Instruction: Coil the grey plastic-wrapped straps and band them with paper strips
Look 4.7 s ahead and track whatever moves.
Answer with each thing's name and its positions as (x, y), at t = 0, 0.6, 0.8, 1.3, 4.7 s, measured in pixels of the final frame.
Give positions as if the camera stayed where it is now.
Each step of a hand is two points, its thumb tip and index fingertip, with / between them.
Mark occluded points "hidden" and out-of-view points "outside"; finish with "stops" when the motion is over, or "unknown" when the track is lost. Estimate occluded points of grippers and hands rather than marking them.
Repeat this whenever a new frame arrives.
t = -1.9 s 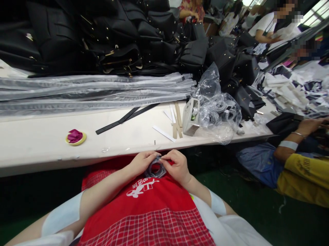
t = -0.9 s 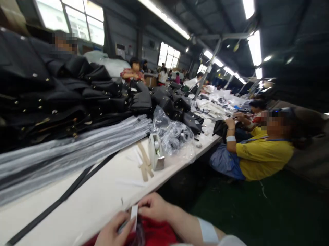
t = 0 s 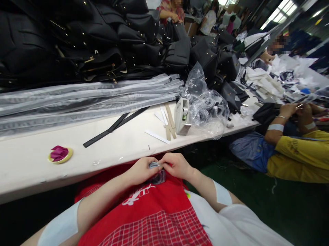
grey plastic-wrapped strap: (156, 173) (161, 162) (165, 157) (166, 160) (238, 109)
white paper strip: (158, 164) (163, 156) (164, 157) (165, 159) hidden
left hand: (162, 168)/(160, 167) (166, 154)/(166, 152) (166, 155)/(166, 151) (168, 157)/(167, 154) (166, 161)/(170, 161)
right hand: (163, 166)/(160, 165) (169, 163)/(163, 154) (186, 138)/(183, 131) (190, 128)/(189, 131) (232, 111)/(238, 107)

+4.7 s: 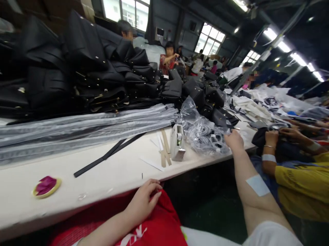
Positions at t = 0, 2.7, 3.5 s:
grey plastic-wrapped strap: hidden (195, 176) (170, 173)
left hand: (159, 193)/(163, 193) (159, 205)/(164, 204) (140, 184)/(143, 201)
right hand: (223, 135)/(228, 131) (211, 189)/(204, 188) (195, 171)/(190, 172)

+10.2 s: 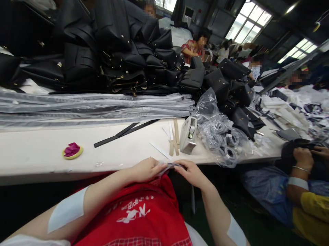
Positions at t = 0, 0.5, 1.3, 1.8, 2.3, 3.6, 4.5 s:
grey plastic-wrapped strap: (170, 168) (157, 153) (154, 174) (147, 190) (144, 190) (146, 189) (150, 192)
white paper strip: (160, 151) (160, 151) (160, 151) (160, 151) (157, 146) (149, 174) (152, 175)
left hand: (168, 166)/(158, 178) (153, 134)/(161, 139) (157, 161)/(155, 184) (152, 168)/(156, 172) (153, 172)/(152, 181) (150, 170)/(152, 178) (155, 182)/(157, 184)
right hand: (176, 168)/(173, 168) (155, 178)/(152, 183) (160, 175)/(156, 172) (147, 185)/(150, 182) (162, 151)/(162, 149) (149, 192)/(154, 189) (154, 178)/(157, 181)

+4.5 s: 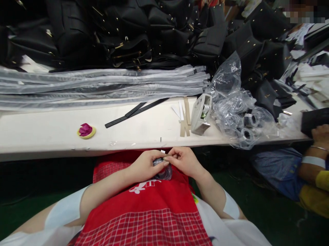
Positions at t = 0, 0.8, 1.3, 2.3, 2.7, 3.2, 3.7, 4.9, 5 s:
grey plastic-wrapped strap: (162, 169) (165, 168) (163, 168) (160, 169) (159, 170) (164, 171) (169, 170) (163, 166) (163, 162)
white paper strip: (164, 155) (174, 154) (171, 158) (153, 174) (158, 168) (165, 161) (179, 154) (174, 161) (176, 157)
left hand: (167, 161)/(169, 162) (168, 159)/(170, 161) (166, 162)/(167, 158) (165, 154)/(169, 157) (166, 156)/(171, 158) (168, 163)/(168, 165) (170, 161)/(171, 166) (168, 164)/(171, 159) (168, 156)/(172, 153)
right hand: (166, 157)/(169, 159) (170, 153)/(167, 157) (174, 152)/(172, 148) (171, 176)/(168, 178) (165, 172)/(165, 177) (167, 155)/(169, 155) (170, 153)/(170, 161) (172, 166)/(167, 156) (173, 165)/(167, 153)

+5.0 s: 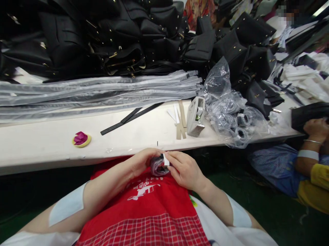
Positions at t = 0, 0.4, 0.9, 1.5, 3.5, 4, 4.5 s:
grey plastic-wrapped strap: (160, 165) (163, 155) (164, 154) (163, 148) (248, 132) hidden hidden
grey plastic-wrapped strap: hidden hidden hidden hidden hidden (109, 93) (106, 120)
white paper strip: (166, 160) (163, 153) (163, 153) (163, 149) hidden hidden hidden
left hand: (165, 159)/(168, 157) (167, 149)/(168, 147) (165, 149)/(166, 146) (166, 147)/(164, 142) (148, 117)/(148, 114) (124, 91)/(119, 87) (149, 121)/(152, 121)
right hand: (169, 169)/(163, 157) (204, 134)/(201, 128) (202, 130)/(200, 133) (169, 154)/(168, 159) (222, 133)/(221, 130) unknown

